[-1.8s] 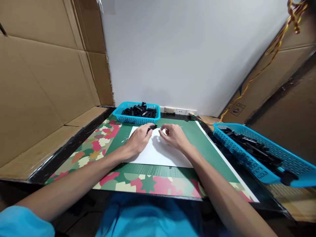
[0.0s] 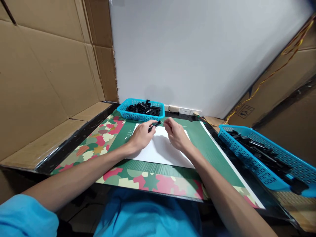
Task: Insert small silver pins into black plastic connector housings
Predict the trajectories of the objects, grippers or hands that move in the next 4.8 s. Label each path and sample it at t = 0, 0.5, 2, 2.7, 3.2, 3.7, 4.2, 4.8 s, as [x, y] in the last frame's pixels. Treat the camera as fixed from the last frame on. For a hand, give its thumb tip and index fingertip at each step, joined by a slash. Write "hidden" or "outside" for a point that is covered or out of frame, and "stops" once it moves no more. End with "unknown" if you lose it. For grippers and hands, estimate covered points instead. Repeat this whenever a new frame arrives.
black plastic connector housing: [155, 124] [156, 127] [152, 124] [151, 125] [150, 125] [156, 133] [157, 131] [156, 130]
left hand: [155, 127]/[159, 122] [157, 126]/[159, 121] [158, 122]/[159, 122] [155, 123]/[151, 128] [153, 123]/[152, 127] [158, 131]/[158, 134] [160, 130]/[161, 130] [158, 133]/[163, 135]
right hand: [165, 124]/[164, 127] [165, 122]/[162, 125] [165, 121]/[162, 125] [164, 122]/[162, 127] [163, 123]/[161, 129] [161, 129]/[160, 133] [164, 133]/[162, 137] [162, 133]/[162, 137]

